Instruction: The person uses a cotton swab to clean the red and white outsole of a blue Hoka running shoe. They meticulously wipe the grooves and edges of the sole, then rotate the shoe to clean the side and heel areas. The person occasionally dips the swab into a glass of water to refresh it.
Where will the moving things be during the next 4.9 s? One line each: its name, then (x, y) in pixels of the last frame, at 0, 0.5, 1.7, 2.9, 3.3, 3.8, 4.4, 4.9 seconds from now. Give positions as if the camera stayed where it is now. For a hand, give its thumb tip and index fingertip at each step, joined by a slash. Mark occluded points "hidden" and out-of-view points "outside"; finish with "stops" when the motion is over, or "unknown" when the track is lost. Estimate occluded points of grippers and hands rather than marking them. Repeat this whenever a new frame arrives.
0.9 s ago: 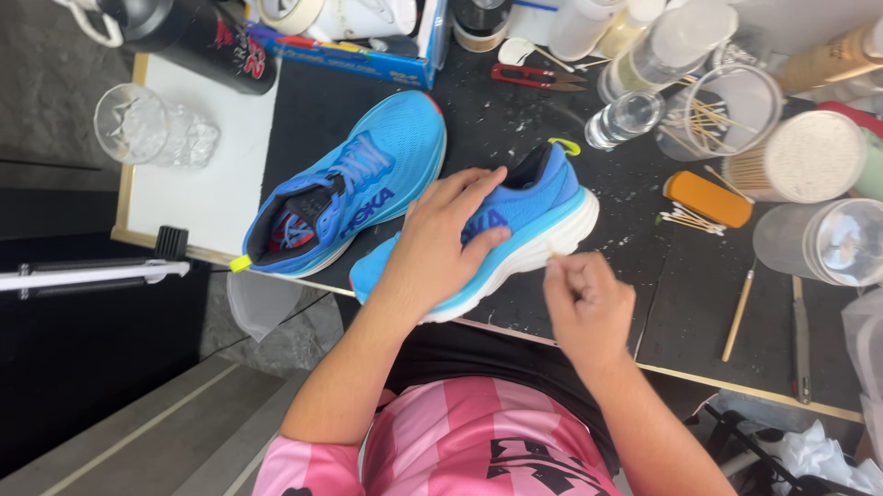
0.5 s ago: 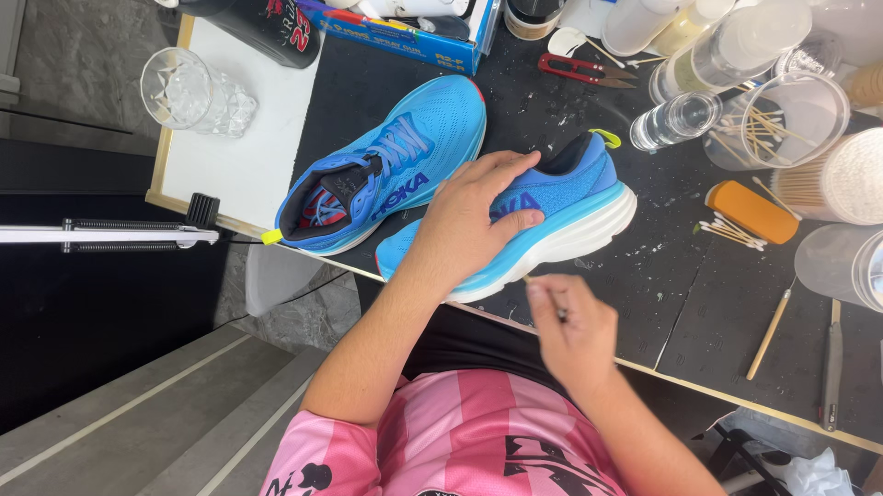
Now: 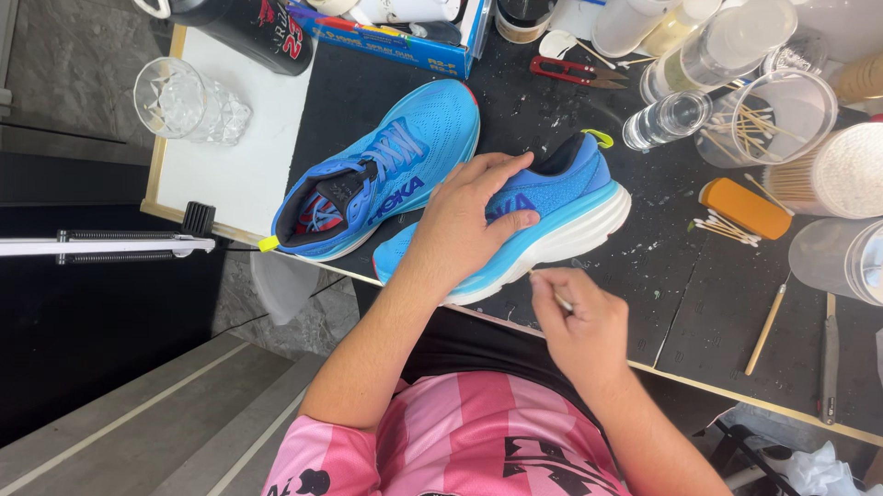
blue Hoka running shoe: (513, 223) (516, 222) (515, 202) (516, 208) (518, 231) (544, 225) (569, 252) (605, 291)
wooden cotton swab: (552, 292) (593, 276) (620, 220) (622, 231) (646, 220) (724, 237) (757, 259) (789, 308)
left hand: (537, 224)/(531, 158) (534, 222)/(528, 156) (540, 217)/(537, 147) (539, 219)/(539, 152) (547, 252)/(538, 182) (581, 289)/(597, 283) (513, 245)/(480, 195) (560, 296)/(523, 200)
right hand: (539, 282)/(541, 278) (585, 263)/(592, 267) (626, 221)/(631, 216) (615, 226)/(613, 222) (659, 221)/(645, 224) (701, 246)/(686, 245) (728, 274)/(711, 265) (731, 312)/(732, 320)

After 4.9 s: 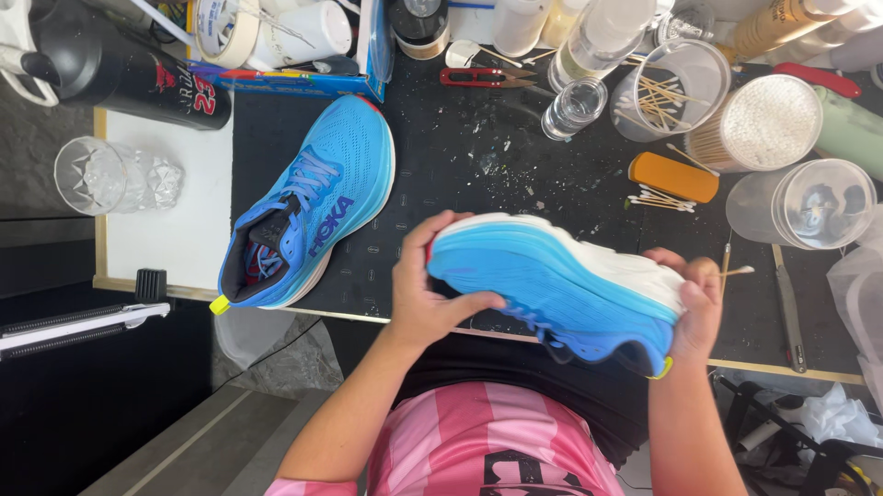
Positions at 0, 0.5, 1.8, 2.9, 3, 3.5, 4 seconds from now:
blue Hoka running shoe: (555, 287) (578, 300) (563, 253) (473, 259) (473, 259) (488, 272) (360, 230)
blue Hoka running shoe: (312, 204) (312, 204) (312, 204) (312, 204) (312, 204) (320, 202) (194, 286)
wooden cotton swab: (734, 271) (737, 280) (706, 262) hidden hidden hidden hidden
left hand: (502, 303)/(448, 216) (524, 327)/(492, 224) (433, 209)/(434, 181) (385, 260)/(376, 210) (326, 270)/(327, 232) (274, 250)/(270, 220) (164, 355)/(154, 335)
right hand: (682, 284)/(686, 291) (710, 285)/(697, 292) (706, 274)/(661, 245) (678, 104)/(719, 76) (646, 138)/(690, 109) (567, 315)/(540, 243) (419, 274)/(413, 221)

